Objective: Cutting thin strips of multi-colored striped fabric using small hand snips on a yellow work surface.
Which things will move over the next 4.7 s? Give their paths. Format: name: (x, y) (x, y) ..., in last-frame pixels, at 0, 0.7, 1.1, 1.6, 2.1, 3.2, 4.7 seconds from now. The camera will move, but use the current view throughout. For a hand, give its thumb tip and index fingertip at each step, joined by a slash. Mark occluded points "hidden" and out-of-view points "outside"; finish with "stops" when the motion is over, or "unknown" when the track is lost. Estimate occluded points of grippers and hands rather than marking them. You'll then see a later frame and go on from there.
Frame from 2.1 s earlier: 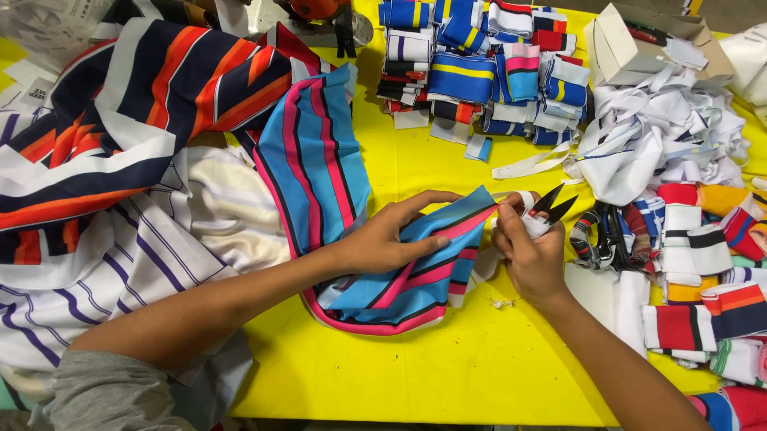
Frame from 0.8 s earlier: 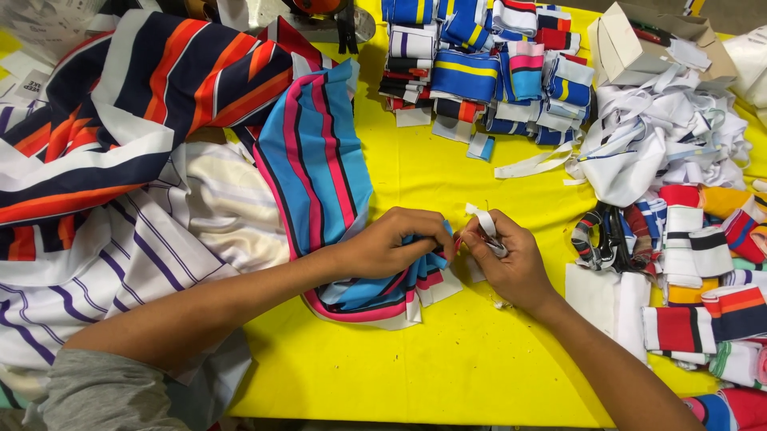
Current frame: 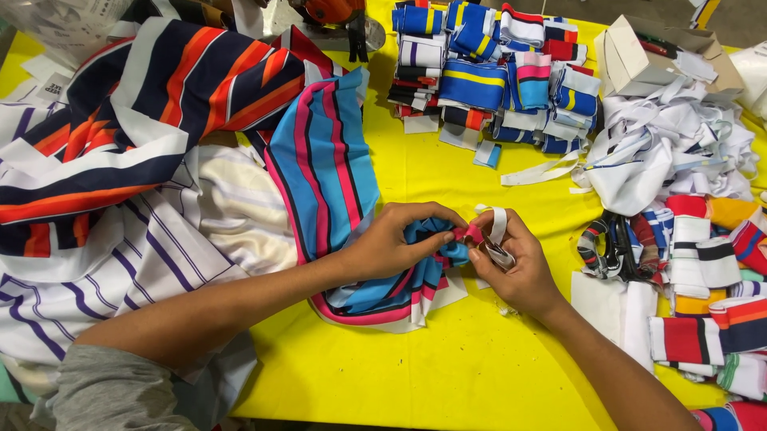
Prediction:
small snips with white-wrapped handle: (496, 251) (498, 252) (500, 252) (501, 252) (503, 249) (525, 248) (488, 272)
thin white fabric strip: (499, 221) (502, 221) (503, 221) (504, 221) (506, 219) (507, 223) (478, 252)
left hand: (451, 235)/(468, 219) (454, 243)/(467, 221) (453, 238)/(466, 204) (453, 237)/(469, 200) (450, 238)/(468, 202) (449, 254)/(476, 206) (442, 281)/(486, 243)
right hand: (471, 254)/(475, 225) (472, 253)/(477, 226) (473, 252)/(480, 227) (474, 252)/(480, 228) (475, 248)/(481, 227) (514, 249)/(501, 242) (471, 278)/(463, 275)

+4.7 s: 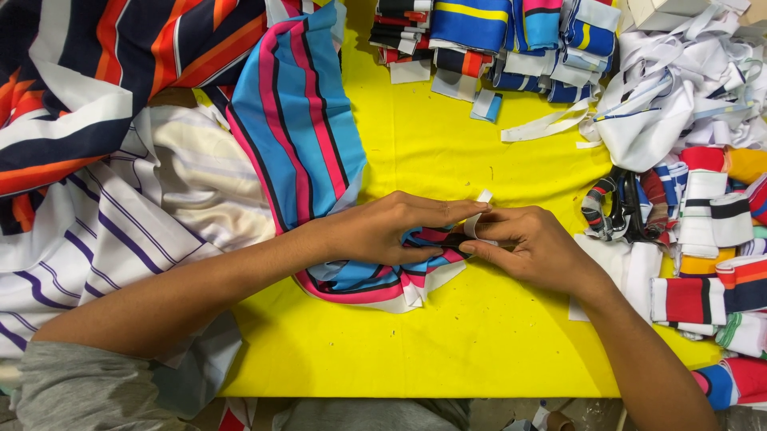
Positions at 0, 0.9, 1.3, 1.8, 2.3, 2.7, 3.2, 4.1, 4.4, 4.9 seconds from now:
small snips with white-wrapped handle: (485, 241) (480, 241) (480, 241) (478, 241) (478, 242) (477, 241) (490, 223) (504, 235) (506, 218) (509, 213)
thin white fabric strip: (475, 219) (469, 219) (468, 218) (466, 217) (465, 218) (464, 217) (476, 196) (491, 205) (492, 189) (493, 188)
left hand: (435, 252)/(484, 210) (437, 249)/(485, 205) (438, 248)/(484, 203) (437, 249)/(481, 202) (438, 249)/(482, 201) (440, 251)/(483, 197) (432, 199)/(462, 134) (443, 206)/(470, 186) (444, 213)/(468, 179) (448, 214)/(475, 178)
right hand: (466, 247)/(458, 244) (464, 248)/(456, 242) (463, 246)/(456, 244) (460, 246)/(455, 242) (461, 247)/(454, 241) (462, 245)/(453, 239) (458, 243)/(465, 211) (481, 236)/(484, 234) (490, 226)/(488, 222) (492, 216)/(482, 212)

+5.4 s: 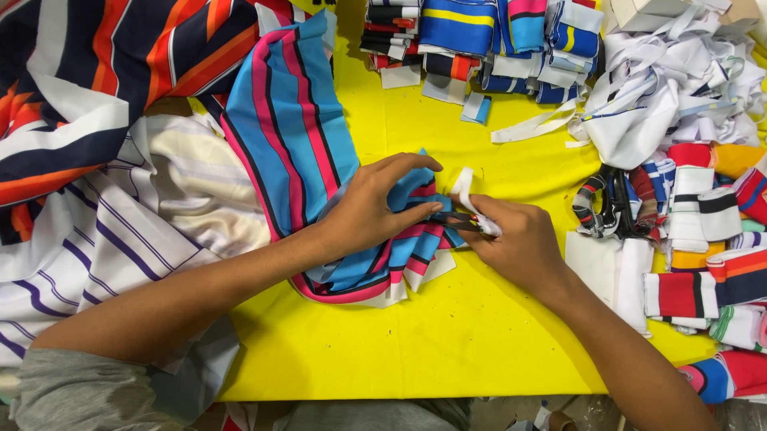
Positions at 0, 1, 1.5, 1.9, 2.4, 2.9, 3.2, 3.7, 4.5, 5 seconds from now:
small snips with white-wrapped handle: (472, 221) (499, 217) (492, 224) (482, 233) (480, 235) (478, 235) (476, 235) stops
left hand: (436, 205)/(442, 162) (434, 227)/(458, 188) (432, 240)/(465, 199) (433, 249)/(465, 211) (433, 251)/(467, 213) stops
right hand: (458, 223)/(462, 200) (487, 217)/(474, 206) (477, 228)/(462, 211) (463, 236)/(447, 225) (461, 239)/(449, 233) (460, 241)/(450, 235) (461, 242)/(450, 238) (461, 243)/(450, 237) (457, 243)/(449, 239) (453, 240)/(450, 245)

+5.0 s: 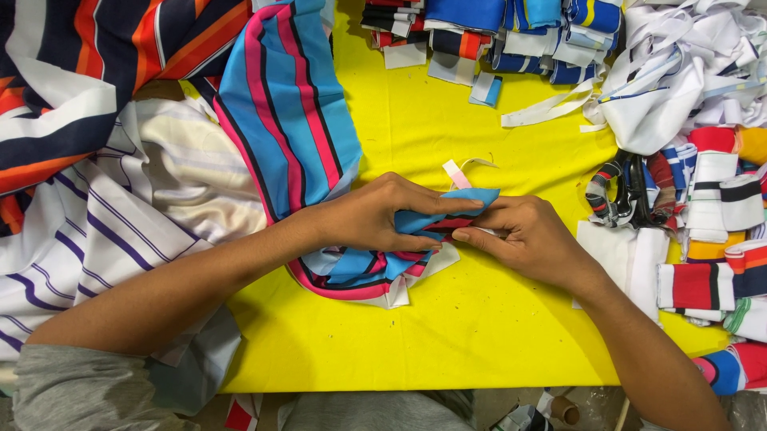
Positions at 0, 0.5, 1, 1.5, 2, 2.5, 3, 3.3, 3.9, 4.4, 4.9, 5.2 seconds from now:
small snips with white-wrapped handle: (478, 226) (478, 226) (477, 227) (477, 227) (477, 227) (477, 227) (480, 226) (495, 213) (485, 219) (518, 219) (530, 206) (513, 204)
left hand: (437, 247)/(477, 207) (437, 249)/(477, 205) (437, 250)/(479, 205) (438, 249)/(477, 203) (440, 248)/(479, 199) (441, 243)/(479, 193) (447, 245)/(479, 181) (424, 195)/(454, 136) (431, 180)/(451, 178) (451, 204)/(442, 128) (453, 212)/(471, 179) (443, 204)/(467, 176)
right hand: (460, 231)/(457, 235) (455, 227)/(461, 242) (455, 229)/(462, 245) (451, 226)/(470, 251) (452, 226)/(469, 251) (451, 225)/(460, 244) (457, 224)/(449, 224) (464, 224)/(469, 200) (455, 220)/(462, 220) (475, 213)/(499, 222) (484, 218)/(511, 222) (479, 215)/(495, 218)

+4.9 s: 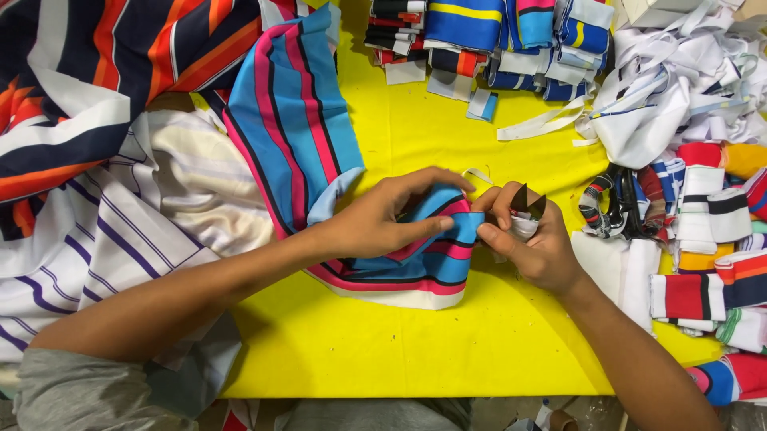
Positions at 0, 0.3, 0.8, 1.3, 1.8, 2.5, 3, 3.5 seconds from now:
small snips with white-wrapped handle: (525, 215) (508, 214) (506, 221) (494, 231) (490, 228) (481, 237) stops
left hand: (451, 221)/(468, 189) (441, 213)/(465, 187) (436, 234)/(466, 184) (436, 245)/(472, 200) (436, 245)/(471, 201) (434, 250)/(473, 208) (431, 250)/(472, 210) (430, 257)/(473, 219)
right hand: (481, 227)/(506, 231) (476, 224)/(492, 227) (490, 230)/(488, 217) (485, 245)/(478, 221) (480, 238)/(472, 214) (458, 243)/(450, 234) (462, 248)/(451, 237) (461, 251)/(454, 241)

